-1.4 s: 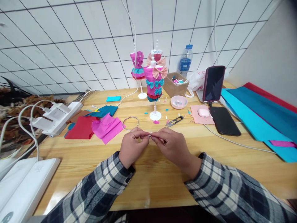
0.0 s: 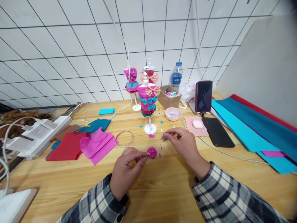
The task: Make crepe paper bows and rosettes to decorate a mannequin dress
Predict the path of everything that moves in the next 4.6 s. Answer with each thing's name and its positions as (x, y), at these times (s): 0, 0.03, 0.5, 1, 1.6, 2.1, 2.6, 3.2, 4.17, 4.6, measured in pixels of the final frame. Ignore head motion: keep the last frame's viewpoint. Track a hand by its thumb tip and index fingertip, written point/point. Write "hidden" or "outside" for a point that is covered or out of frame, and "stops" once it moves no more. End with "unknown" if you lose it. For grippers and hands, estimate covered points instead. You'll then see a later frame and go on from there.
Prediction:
magenta crepe paper rosette: (152, 152) (152, 152) (150, 151) (149, 151) (152, 153) (152, 153) (152, 151) (150, 149) (150, 149) (151, 146)
left hand: (145, 158)/(149, 156) (145, 158)/(149, 156) (146, 152)/(149, 152) (149, 155)/(151, 156) (151, 154)/(150, 152) (150, 154)/(151, 153) (149, 152)/(150, 152) (150, 153)/(148, 150) (151, 153)/(151, 154) (145, 150)/(145, 145)
right hand: (166, 134)/(166, 134) (166, 134)/(167, 133) (152, 151)/(150, 147) (152, 153)/(151, 153) (155, 149)/(152, 151) (154, 151)/(152, 151) (157, 146)/(156, 145) (153, 150)/(152, 149) (151, 147)/(152, 148) (152, 145)/(153, 146)

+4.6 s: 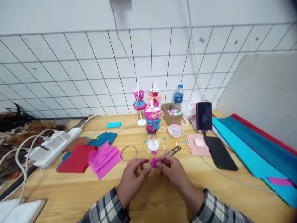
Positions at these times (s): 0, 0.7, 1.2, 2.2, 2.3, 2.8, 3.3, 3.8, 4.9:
magenta crepe paper rosette: (155, 163) (168, 151) (168, 123) (165, 119) (164, 119) (167, 116) (160, 120) (159, 122) (151, 119)
small mannequin in pink dress with teal bows: (153, 124) (152, 124) (151, 127) (160, 137) (159, 138) (160, 140) (158, 139) (159, 140) (151, 124)
left hand: (149, 167)/(149, 161) (155, 138)/(153, 139) (154, 161)/(159, 164) (157, 171)/(163, 172) (157, 171)/(163, 173) (157, 173)/(163, 176) (155, 171)/(162, 174) (157, 172)/(163, 174) (152, 138)/(154, 137)
right hand: (156, 162)/(156, 163) (163, 152)/(165, 154) (169, 129)/(168, 128) (166, 126)/(166, 128) (166, 125)/(167, 127) (170, 120)/(170, 123) (164, 126)/(165, 128) (163, 127)/(170, 119) (182, 156)/(171, 149)

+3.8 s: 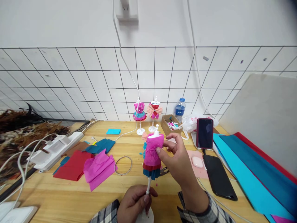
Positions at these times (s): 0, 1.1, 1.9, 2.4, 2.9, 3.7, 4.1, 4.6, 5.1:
magenta crepe paper rosette: (152, 149) (149, 135) stops
small mannequin in pink dress with teal bows: (152, 164) (148, 139) stops
black thread snips: (165, 170) (165, 171) (181, 170) (179, 170) (182, 176) (176, 183) (168, 180) (156, 199) (174, 171)
red crepe paper sheet: (73, 165) (73, 165) (77, 165) (40, 172) (60, 165) (102, 178) (143, 181) (136, 189) (144, 189)
left hand: (148, 195)/(155, 196) (149, 152)/(151, 151) (80, 168)/(80, 166) (33, 165)/(42, 163) (62, 162)/(53, 160) (98, 162)/(100, 157) (135, 172)/(135, 166) (139, 182)/(140, 176) (139, 187)/(144, 182)
right hand: (158, 149)/(166, 140) (178, 176)/(167, 167) (182, 172)/(181, 170) (180, 172)/(180, 169) (175, 175)/(175, 172) (163, 181)/(162, 175) (158, 178)/(157, 182) (147, 201)/(146, 196) (168, 172)/(167, 172)

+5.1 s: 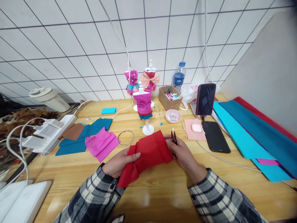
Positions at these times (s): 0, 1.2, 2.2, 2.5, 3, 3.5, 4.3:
black thread snips: (174, 138) (154, 159) (153, 158) (153, 158) (153, 158) (153, 158) (152, 155)
red crepe paper sheet: (146, 155) (136, 151) (137, 153) (137, 153) (138, 154) (138, 153) (140, 155)
left hand: (141, 154)/(145, 150) (142, 150)/(140, 144) (144, 151)/(141, 146) (144, 151)/(141, 146) (145, 152)/(142, 147) (144, 152)/(142, 147) (147, 155)/(147, 150)
right hand: (168, 139)/(167, 139) (156, 154)/(155, 168) (155, 154)/(154, 167) stops

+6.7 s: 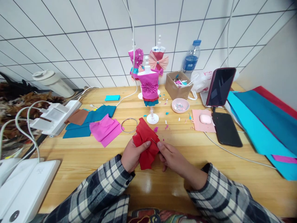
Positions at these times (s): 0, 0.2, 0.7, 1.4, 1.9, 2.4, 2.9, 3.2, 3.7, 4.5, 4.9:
black thread snips: (155, 142) (155, 142) (155, 143) (157, 141) (155, 147) (156, 148) (155, 149) (155, 149) (155, 150) (154, 151) (155, 149)
red crepe paper sheet: (146, 142) (146, 143) (146, 143) (148, 147) (146, 157) (148, 160) (147, 162) stops
left hand: (151, 142)/(150, 137) (151, 142)/(150, 137) (149, 140)/(146, 135) (142, 137)/(149, 135) (147, 145)/(149, 140) (149, 150)/(152, 141) (151, 151)/(153, 141) (151, 151)/(153, 140) (154, 154)/(156, 142) (154, 155)/(156, 143) (150, 151)/(154, 138)
right hand: (157, 143)/(158, 154) (156, 143)/(157, 154) (156, 144)/(157, 155) (158, 142)/(159, 152) (158, 145)/(163, 157) (158, 146)/(167, 158) (157, 147)/(168, 158) (158, 147)/(167, 160) (157, 149)/(166, 160) (156, 150)/(163, 160) (157, 147)/(166, 159)

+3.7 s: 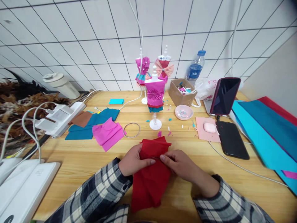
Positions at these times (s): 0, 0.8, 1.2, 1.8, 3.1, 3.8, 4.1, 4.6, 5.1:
left hand: (157, 162)/(159, 149) (157, 163)/(159, 150) (154, 159)/(157, 145) (153, 155)/(155, 140) (155, 159)/(156, 139) (153, 158)/(154, 140) (150, 154)/(152, 137) (153, 157)/(155, 138) (154, 157)/(155, 137)
right hand: (160, 156)/(169, 168) (159, 157)/(166, 168) (160, 155)/(169, 167) (161, 153)/(165, 166) (160, 156)/(165, 169) (158, 156)/(161, 166) stops

